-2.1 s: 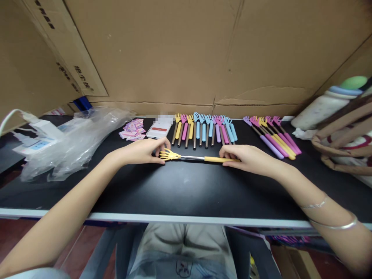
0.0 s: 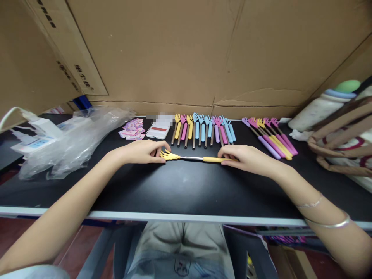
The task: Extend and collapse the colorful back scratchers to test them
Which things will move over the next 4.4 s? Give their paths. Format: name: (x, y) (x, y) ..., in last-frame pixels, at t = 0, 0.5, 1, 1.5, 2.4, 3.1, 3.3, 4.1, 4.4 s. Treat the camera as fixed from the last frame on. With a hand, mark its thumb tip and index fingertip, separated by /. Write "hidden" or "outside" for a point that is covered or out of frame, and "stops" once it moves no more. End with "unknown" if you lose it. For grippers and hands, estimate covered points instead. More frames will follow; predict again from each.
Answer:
yellow back scratcher: (196, 158) (197, 158) (199, 153) (217, 132) (260, 132) (255, 138) stops
left hand: (167, 161)/(168, 154) (166, 161)/(167, 154) (168, 161)/(168, 148) (169, 142)/(172, 134) (169, 153)/(171, 151) stops
right hand: (222, 162)/(223, 161) (223, 163)/(223, 161) (223, 157)/(222, 155) (232, 142)/(229, 137) (262, 132)/(265, 132) (254, 142)/(257, 138) (253, 142)/(257, 138) (241, 136)/(236, 133) (235, 140)/(231, 138)

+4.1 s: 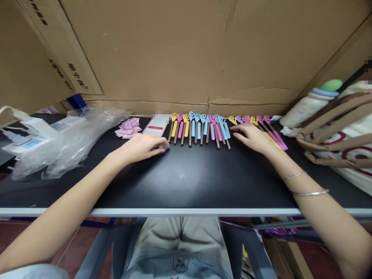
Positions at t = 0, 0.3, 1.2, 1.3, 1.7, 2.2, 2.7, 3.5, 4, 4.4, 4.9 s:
blue claw scratcher with metal rod: (224, 131) (224, 131) (234, 136) (234, 135) (237, 136) (232, 125) (186, 158) (181, 155) (177, 154) (168, 142) (171, 139)
light blue handle sleeve: (227, 130) (227, 130) (236, 135) (237, 135) (241, 136) (238, 124) (206, 152) (219, 139) (224, 138) (223, 140) (221, 143)
left hand: (164, 149)/(166, 147) (164, 149)/(166, 149) (164, 150)/(165, 149) (164, 150)/(166, 149) (164, 149)/(166, 148) (167, 149)/(170, 149) (182, 160)/(185, 158) (169, 154)/(173, 150) (176, 154)/(177, 154) (169, 143)/(174, 138) (171, 141)/(178, 137)
right hand: (235, 134)/(231, 131) (230, 137)/(226, 135) (232, 138)/(233, 136) (233, 138)/(234, 134) (237, 139)/(235, 134) (236, 131)/(231, 127) (209, 159)/(203, 157) (221, 143)/(212, 135) (220, 141)/(220, 141) (220, 144)/(218, 142) (219, 146)/(216, 144)

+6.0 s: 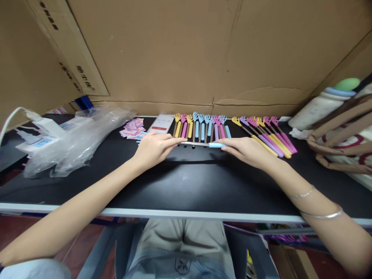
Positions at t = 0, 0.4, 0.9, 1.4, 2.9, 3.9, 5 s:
right hand: (222, 147)/(215, 143) (222, 148)/(217, 144) (223, 149)/(222, 144) (225, 147)/(222, 144) (224, 145)/(222, 148) (221, 150)/(221, 146) (223, 147)/(223, 152)

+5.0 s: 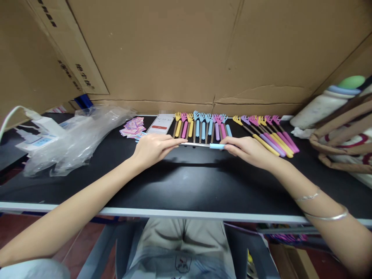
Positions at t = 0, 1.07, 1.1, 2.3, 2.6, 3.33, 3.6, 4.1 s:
blue claw scratcher with metal rod: (177, 143) (174, 135) (174, 135) (173, 137) (174, 137) (172, 136) (172, 137) (174, 139)
light blue handle sleeve: (226, 147) (223, 138) (223, 138) (222, 141) (223, 142) (222, 142) (222, 143) (223, 148)
left hand: (176, 144)/(184, 140) (173, 136)/(179, 132) (173, 136)/(179, 132) (174, 137)/(180, 134) (175, 138)/(180, 135) (173, 137)/(179, 135) stops
right hand: (224, 146)/(224, 151) (226, 141)/(227, 138) (226, 141)/(227, 138) (225, 142)/(225, 144) (226, 142)/(225, 144) (224, 147)/(225, 144) (225, 147)/(226, 147) (227, 148)/(226, 156)

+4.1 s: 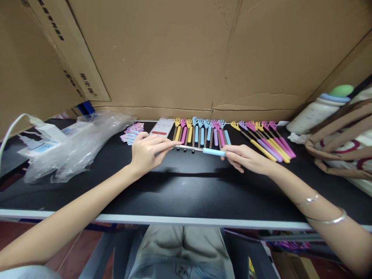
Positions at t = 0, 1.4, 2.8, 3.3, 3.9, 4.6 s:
light blue handle sleeve: (221, 153) (219, 146) (216, 145) (218, 148) (215, 140) (217, 144)
right hand: (225, 154)/(224, 161) (225, 144)/(225, 145) (225, 142)/(225, 142) (227, 137)/(225, 142) (230, 136)/(229, 140) (233, 137)/(235, 150)

